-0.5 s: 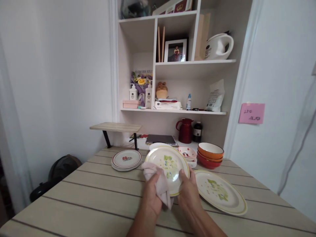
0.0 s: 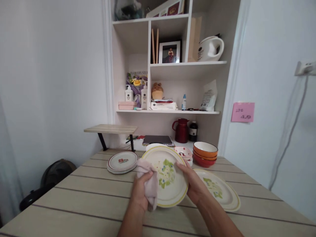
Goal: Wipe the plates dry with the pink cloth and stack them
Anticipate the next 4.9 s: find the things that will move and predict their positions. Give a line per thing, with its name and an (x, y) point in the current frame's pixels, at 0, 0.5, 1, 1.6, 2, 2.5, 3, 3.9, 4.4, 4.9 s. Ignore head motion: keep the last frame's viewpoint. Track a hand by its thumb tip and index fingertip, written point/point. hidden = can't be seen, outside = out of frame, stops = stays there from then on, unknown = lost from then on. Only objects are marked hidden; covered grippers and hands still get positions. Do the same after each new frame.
pink cloth: (149, 181) (147, 179) (153, 183) (149, 184) (151, 180) (147, 181) (149, 181) (147, 181) (150, 180) (161, 184)
yellow-rimmed plate with green floral print: (164, 176) (166, 183) (161, 172) (166, 184) (163, 172) (161, 176) (165, 184) (162, 177) (164, 177) (168, 168)
left hand: (154, 172)/(153, 166) (154, 171)/(154, 167) (155, 174)/(156, 170) (155, 178)/(154, 169) (154, 171)/(156, 167) (151, 171)/(149, 166) (155, 173)/(154, 168) (153, 173)/(150, 166) (153, 170)/(154, 168) (166, 176)/(165, 168)
right hand: (176, 162)/(175, 155) (175, 165)/(175, 157) (169, 168)/(173, 161) (173, 168)/(170, 162) (172, 166)/(177, 159) (175, 163)/(172, 158) (173, 167)/(175, 159) (175, 165)/(173, 156) (176, 164)/(174, 159) (179, 164)/(180, 160)

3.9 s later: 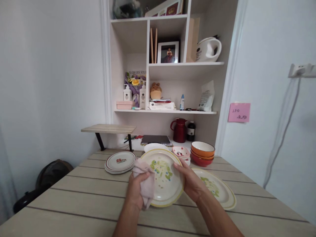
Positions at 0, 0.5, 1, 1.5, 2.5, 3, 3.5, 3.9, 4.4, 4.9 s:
pink cloth: (145, 181) (148, 180) (159, 184) (139, 170) (172, 175) (159, 167) (167, 170) (162, 168) (142, 166) hidden
yellow-rimmed plate with green floral print: (160, 178) (162, 178) (166, 169) (173, 169) (162, 173) (154, 185) (167, 169) (156, 183) (156, 185) (164, 171)
left hand: (152, 174)/(148, 166) (152, 171)/(153, 168) (164, 176)/(163, 168) (142, 169)/(133, 164) (170, 185)/(178, 183) (157, 175)/(162, 166) (165, 180)/(170, 168) (160, 178)/(166, 168) (146, 171)/(141, 165) unknown
right hand: (174, 165)/(171, 156) (174, 164)/(172, 159) (177, 164)/(178, 160) (181, 166)/(185, 163) (176, 163)/(176, 160) (166, 168)/(166, 164) (182, 162)/(182, 158) (170, 165)/(169, 161) (167, 169)/(166, 164) (175, 164)/(174, 160)

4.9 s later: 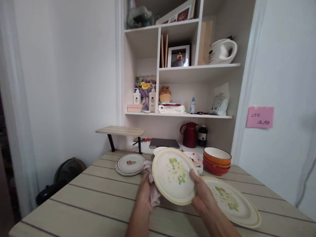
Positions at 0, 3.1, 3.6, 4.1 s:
yellow-rimmed plate with green floral print: (175, 176) (237, 195) hidden hidden
right hand: (187, 169)/(185, 165) (246, 188)/(250, 185) unknown

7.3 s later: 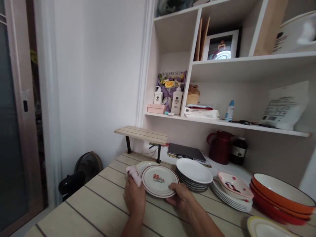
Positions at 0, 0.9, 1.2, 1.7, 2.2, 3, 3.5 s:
pink cloth: (134, 175) (178, 201) (178, 202) (173, 203) (193, 213) (222, 218) (192, 210)
red-rimmed plate with red motif: (160, 180) (237, 216) (237, 223) outside outside outside outside
left hand: (139, 179)/(133, 174) (179, 185)/(181, 181) (187, 193)/(183, 184) (173, 188)/(176, 184) (192, 231)/(184, 190) (220, 236)/(200, 196) (192, 196)/(174, 181)
right hand: (167, 186)/(169, 182) (230, 226)/(224, 210) (229, 225)/(224, 216) (229, 225)/(219, 220) (223, 232)/(216, 225) (252, 227)/(245, 213) (248, 231)/(234, 207)

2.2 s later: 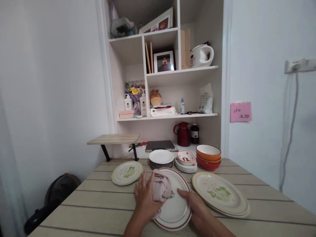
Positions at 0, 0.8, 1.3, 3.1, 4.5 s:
pink cloth: (160, 188) (172, 181) (156, 185) (167, 187) (160, 190)
red-rimmed plate with red motif: (169, 198) (181, 180) (171, 183) (171, 174) (170, 179)
left hand: (160, 200)/(153, 174) (170, 192)/(161, 173) (154, 175)/(145, 170) (170, 181)/(167, 176) (162, 181)/(158, 177)
right hand: (175, 190)/(173, 189) (187, 179)/(188, 174) (181, 180)/(180, 172) (178, 177)/(176, 173) (183, 172)/(183, 165)

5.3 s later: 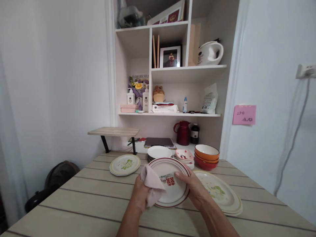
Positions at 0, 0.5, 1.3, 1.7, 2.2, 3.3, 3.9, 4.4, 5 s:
pink cloth: (152, 184) (151, 181) (152, 182) (152, 182) (154, 182) (154, 179) (148, 179) (151, 179) (155, 180)
red-rimmed plate with red motif: (167, 182) (164, 179) (166, 182) (166, 185) (164, 173) (165, 172) (162, 177) (165, 182) (164, 170)
left hand: (155, 176)/(153, 170) (155, 175)/(151, 171) (156, 174)/(154, 167) (155, 174)/(151, 169) (157, 175)/(158, 173) (157, 174)/(159, 172) (152, 174)/(146, 166) unknown
right hand: (177, 172)/(175, 160) (176, 170)/(177, 163) (176, 173)/(175, 161) (174, 171)/(173, 166) (173, 171)/(170, 165) (174, 170)/(174, 165) (174, 172)/(173, 161) (174, 172)/(172, 165) (175, 170)/(173, 165)

